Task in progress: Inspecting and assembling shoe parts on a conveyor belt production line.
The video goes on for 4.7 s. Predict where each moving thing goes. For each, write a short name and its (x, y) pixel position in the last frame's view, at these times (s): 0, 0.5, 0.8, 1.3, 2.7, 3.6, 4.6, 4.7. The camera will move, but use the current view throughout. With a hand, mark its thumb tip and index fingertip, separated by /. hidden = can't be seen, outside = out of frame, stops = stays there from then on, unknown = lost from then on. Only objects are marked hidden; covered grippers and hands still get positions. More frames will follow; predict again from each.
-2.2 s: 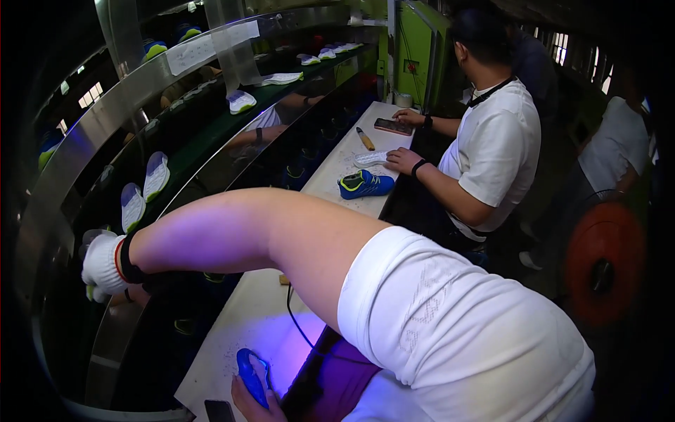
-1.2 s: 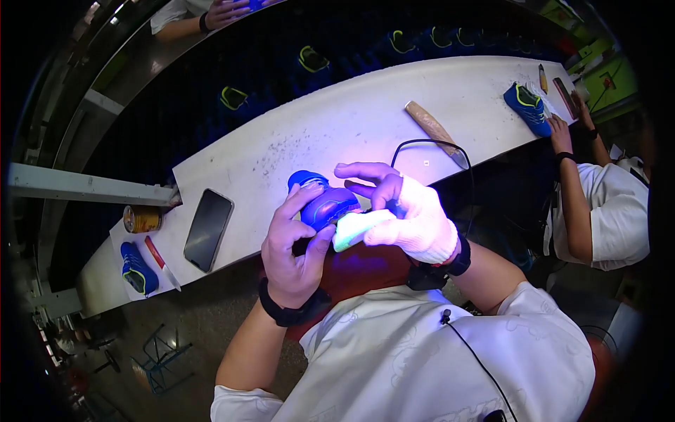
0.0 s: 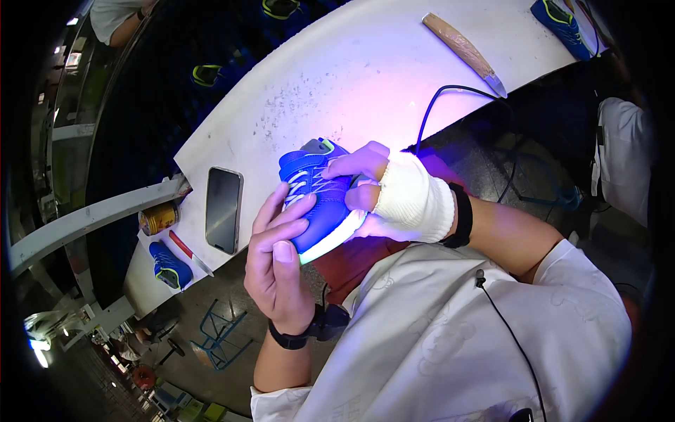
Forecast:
blue shoe upper: (314, 190) (301, 209) (295, 209) (347, 159) hidden (266, 168) (328, 116) (351, 152)
white and lime shoe sole: (335, 236) (321, 243) (322, 229) (368, 195) (294, 183) hidden (336, 95) (362, 130)
left hand: (285, 247)/(295, 222) (325, 253)/(295, 238) (316, 236)/(265, 195) (346, 222)/(319, 165) (275, 221)/(239, 180) (315, 188)/(273, 141) (361, 150)/(301, 125) (374, 175)/(326, 137)
right hand: (346, 232)/(359, 205) (336, 236)/(345, 195) (323, 234)/(328, 203) (369, 237)/(365, 163) (335, 135)/(335, 144) (288, 195)/(264, 132) (304, 55)/(280, 86) (338, 89)/(281, 107)

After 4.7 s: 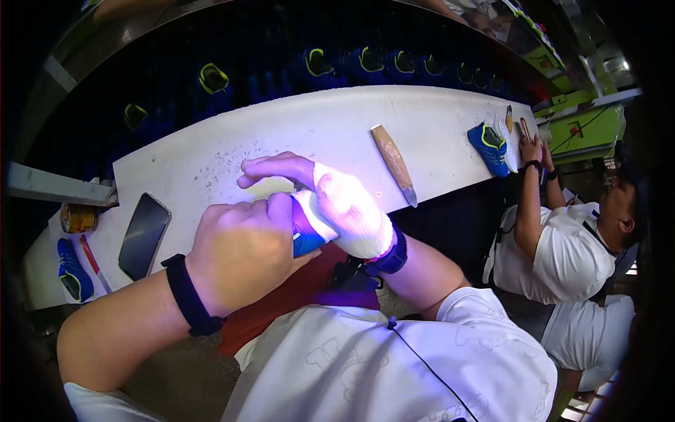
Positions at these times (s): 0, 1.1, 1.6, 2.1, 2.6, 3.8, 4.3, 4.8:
blue shoe upper: hidden hidden hidden (160, 118) (234, 195) (261, 217) (251, 218) (249, 218)
white and lime shoe sole: hidden hidden hidden hidden hidden (437, 218) (461, 221) (449, 247)
left hand: (305, 250)/(277, 208) (150, 153)/(136, 140) (154, 114)/(147, 116) (157, 99)/(164, 98) (205, 208)/(201, 191) (258, 236)/(250, 195) (245, 239)/(224, 202) (253, 237)/(229, 204)

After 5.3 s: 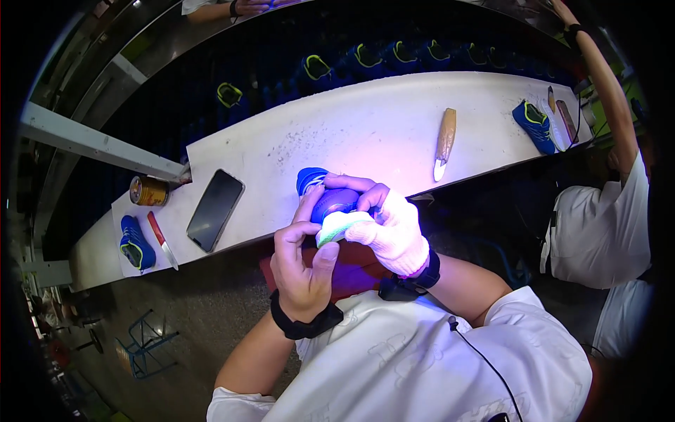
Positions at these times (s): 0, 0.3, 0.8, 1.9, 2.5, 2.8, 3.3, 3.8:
blue shoe upper: (328, 196) (327, 210) (316, 211) (300, 224) (352, 199) (351, 202) (374, 178) (311, 173)
white and lime shoe sole: (342, 226) (341, 239) (325, 245) (308, 259) (377, 230) (377, 237) (375, 204) (346, 180)
left hand: (334, 238)/(315, 225) (337, 251)/(310, 244) (287, 242)/(298, 229) (293, 260)/(279, 214) (373, 238)/(348, 224) (371, 233)/(347, 224) (350, 227)/(339, 192) (332, 201)/(311, 165)
right hand: (352, 232)/(358, 217) (344, 246)/(358, 228) (325, 257)/(346, 236) (320, 247)/(339, 223) (358, 258)/(365, 203) (359, 264)/(361, 215) (416, 176)/(408, 172) (315, 144)/(311, 137)

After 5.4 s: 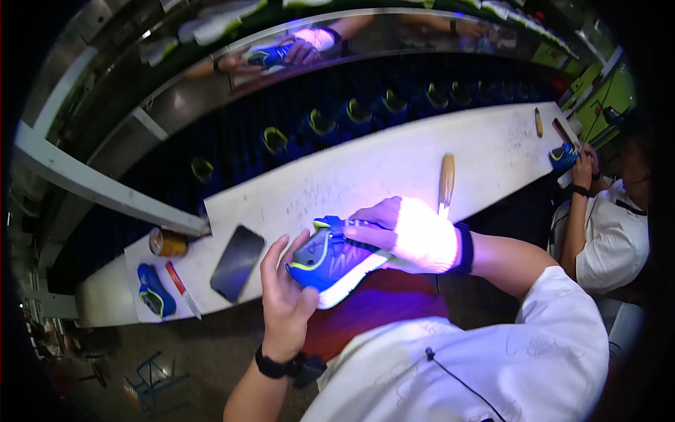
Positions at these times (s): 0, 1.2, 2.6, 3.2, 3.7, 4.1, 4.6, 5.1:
blue shoe upper: hidden (254, 146) (357, 240) (349, 266) (328, 276) (318, 280) (310, 283) (380, 259)
white and lime shoe sole: hidden hidden (376, 266) (364, 293) (331, 308) (326, 309) (331, 301) (395, 283)
left hand: (316, 285)/(285, 239) (234, 153)/(239, 158) (355, 269)/(347, 259) (354, 302)/(324, 288) (354, 325)/(326, 286) (336, 318)/(315, 298) (324, 302)/(288, 273) (370, 293)/(361, 265)
right hand: (374, 254)/(344, 213) (210, 35)/(210, 17) (384, 262)/(386, 251) (361, 305)/(380, 286) (350, 297)/(352, 284) (346, 300)/(353, 280) (328, 299)/(335, 289) (381, 303)/(381, 263)

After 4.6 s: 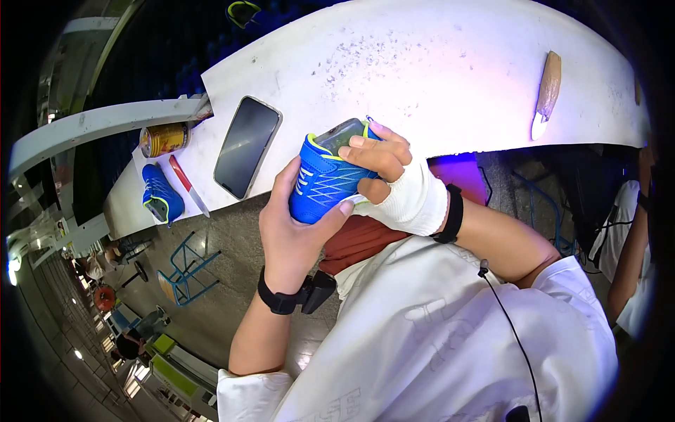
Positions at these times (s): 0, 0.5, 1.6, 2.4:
blue shoe upper: (330, 174) (436, 161) (459, 124) (341, 108)
white and lime shoe sole: (356, 203) (450, 204) (459, 163) (382, 102)
left hand: (346, 204)/(301, 158) (411, 202)/(405, 164) (410, 198)/(407, 131) (379, 135)/(333, 113)
right hand: (354, 197)/(363, 188) (425, 233)/(440, 176) (509, 148)/(507, 134) (317, 44)/(319, 59)

